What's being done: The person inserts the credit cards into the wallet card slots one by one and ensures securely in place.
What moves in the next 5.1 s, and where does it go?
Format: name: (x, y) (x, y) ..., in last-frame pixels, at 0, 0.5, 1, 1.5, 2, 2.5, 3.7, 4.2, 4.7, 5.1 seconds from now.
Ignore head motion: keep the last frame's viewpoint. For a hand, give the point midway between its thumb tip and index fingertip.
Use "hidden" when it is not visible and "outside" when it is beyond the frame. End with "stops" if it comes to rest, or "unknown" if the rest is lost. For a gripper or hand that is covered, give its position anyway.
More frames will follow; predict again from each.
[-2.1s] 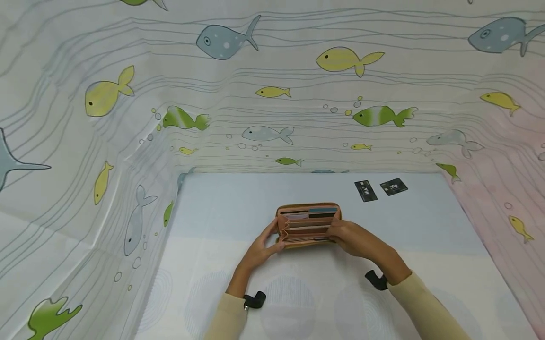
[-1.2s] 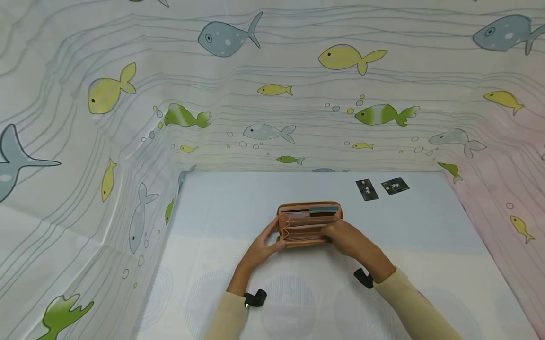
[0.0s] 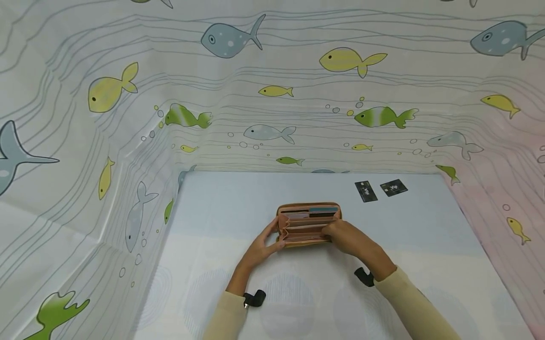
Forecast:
right hand: (321, 239) (319, 238) (331, 224) (356, 199) (369, 194) (366, 194) (371, 195) (371, 192) stops

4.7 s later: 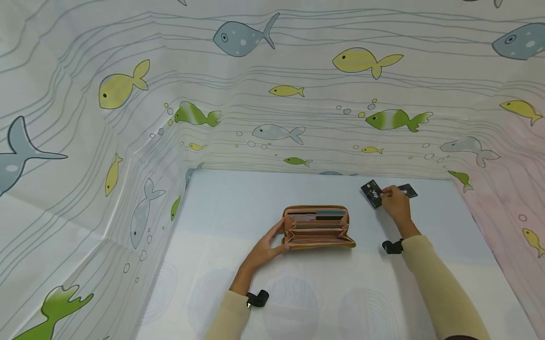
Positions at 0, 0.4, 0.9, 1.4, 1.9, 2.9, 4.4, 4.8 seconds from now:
black VIP card: (373, 194) (370, 193) (365, 191) (341, 203) (325, 215) (304, 229) (305, 237) (305, 240)
right hand: (381, 193) (378, 194) (373, 194) (348, 206) (331, 217) (309, 231) (309, 239) (311, 244)

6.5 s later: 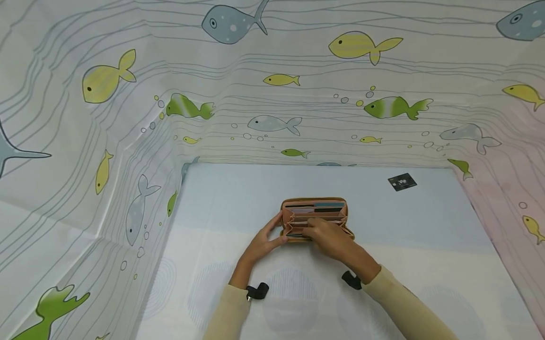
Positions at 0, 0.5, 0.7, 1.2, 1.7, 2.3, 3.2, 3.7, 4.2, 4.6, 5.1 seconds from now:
right hand: (300, 238) (301, 237) (301, 236) (300, 236) (301, 236) (306, 234) (375, 201) (400, 181) (408, 180) (399, 185) (398, 189)

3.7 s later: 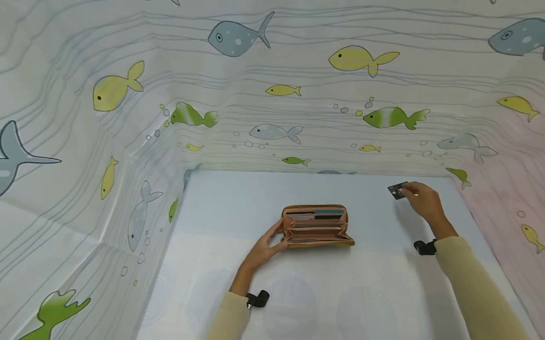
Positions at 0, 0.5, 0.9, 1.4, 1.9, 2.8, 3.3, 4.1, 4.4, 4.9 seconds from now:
black VIP card: (401, 190) (401, 190) (401, 190) (402, 191) (402, 197) (405, 211) (409, 212) (373, 208) (354, 214) (331, 224)
right hand: (400, 188) (407, 188) (398, 192) (397, 197) (397, 201) (406, 213) (412, 211) (378, 210) (360, 217) (336, 228)

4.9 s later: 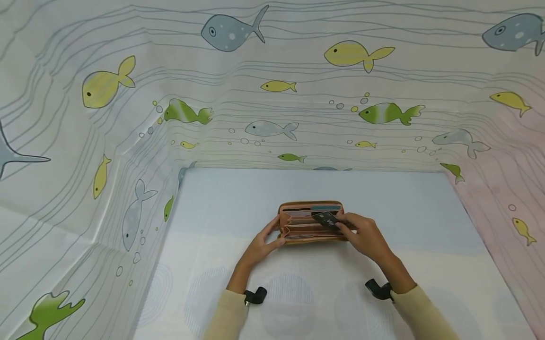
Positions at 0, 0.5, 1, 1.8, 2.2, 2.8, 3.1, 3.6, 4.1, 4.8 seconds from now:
black VIP card: (327, 220) (314, 225) (316, 231) (328, 233) (326, 236) (326, 237) (325, 237) (325, 235) (325, 236) hidden
right hand: (332, 225) (317, 230) (318, 233) (335, 235) (333, 239) (332, 241) (331, 239) stops

